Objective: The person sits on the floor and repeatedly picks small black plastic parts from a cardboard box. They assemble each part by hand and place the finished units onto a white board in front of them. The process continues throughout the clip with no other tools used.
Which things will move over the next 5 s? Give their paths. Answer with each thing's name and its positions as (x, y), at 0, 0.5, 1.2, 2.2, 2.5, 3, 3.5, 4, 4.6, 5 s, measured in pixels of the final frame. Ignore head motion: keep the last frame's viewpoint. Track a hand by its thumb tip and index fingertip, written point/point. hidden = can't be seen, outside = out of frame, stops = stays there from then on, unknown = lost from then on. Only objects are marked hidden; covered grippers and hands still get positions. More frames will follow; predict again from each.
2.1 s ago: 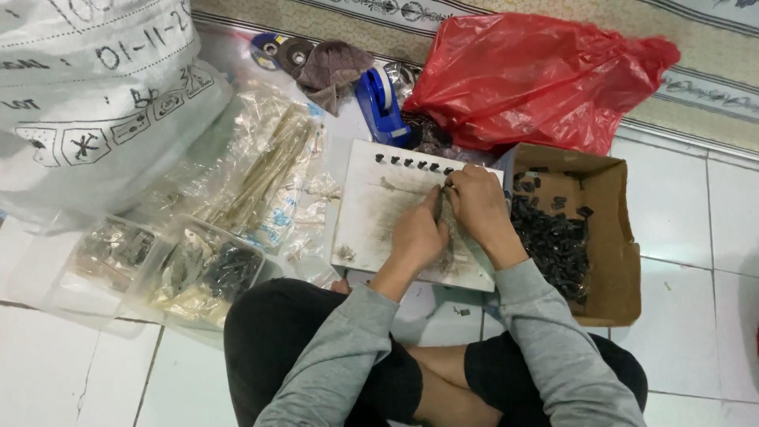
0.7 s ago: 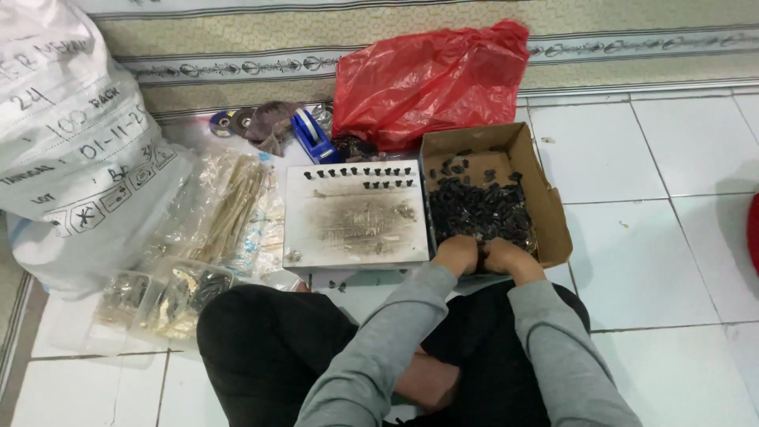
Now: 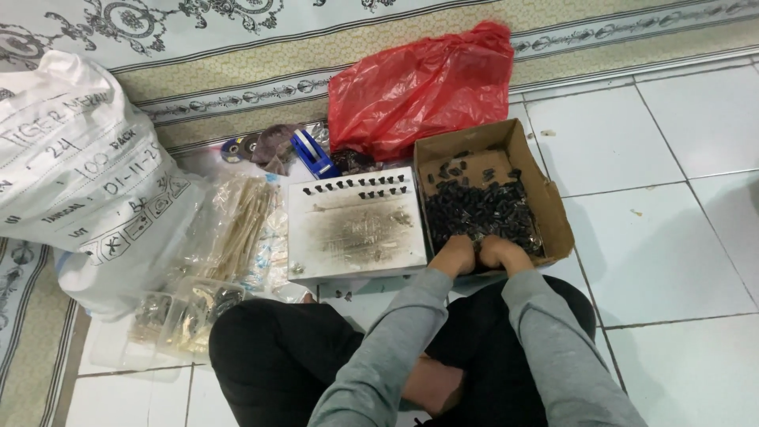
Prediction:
small black plastic part: hidden hidden (484, 235) (371, 210) (367, 208) (364, 206) (364, 206) (359, 194) stops
left hand: (470, 252)/(467, 257) (471, 257)/(469, 264) (465, 242)/(468, 243) (363, 212)/(368, 208) (365, 210)/(367, 205) (362, 207)/(365, 202) (357, 204)/(361, 198) (342, 211)/(339, 197) (353, 218)/(348, 200) (347, 215)/(338, 202)
right hand: (487, 255)/(486, 254) (482, 259)/(483, 252) (483, 237)/(481, 233) (375, 208)/(374, 208) (374, 204)/(372, 206) (368, 208)/(366, 209) (369, 207)/(367, 207) (365, 195)/(362, 193) (365, 200)/(363, 195) (375, 201)/(370, 189)

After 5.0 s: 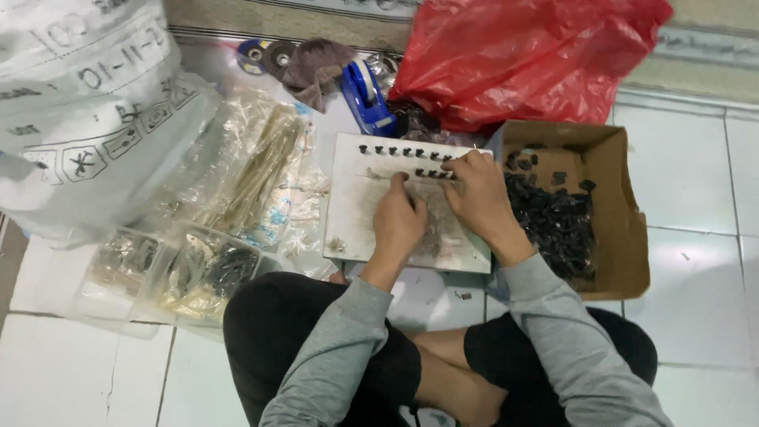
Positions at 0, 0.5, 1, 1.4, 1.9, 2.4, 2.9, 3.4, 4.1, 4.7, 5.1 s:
small black plastic part: hidden hidden hidden hidden hidden hidden (562, 248) (456, 208) (450, 198) stops
left hand: (416, 200)/(403, 177) (539, 272)/(542, 264) (542, 273)/(541, 272) (548, 277)/(543, 274) (550, 275)/(542, 272) (531, 268)/(529, 263) (525, 245)/(529, 238) (436, 209)/(435, 200) (437, 203)/(439, 195) (444, 202)/(444, 197) (447, 207)/(447, 200)
right hand: (445, 185)/(444, 170) (563, 269)/(560, 260) (542, 264)/(541, 268) (540, 263)/(536, 271) (542, 265)/(536, 267) (537, 273)/(534, 278) (562, 249)/(552, 245) (461, 210)/(458, 208) (459, 198)/(454, 198) (456, 200)/(452, 202) (454, 203)/(449, 204)

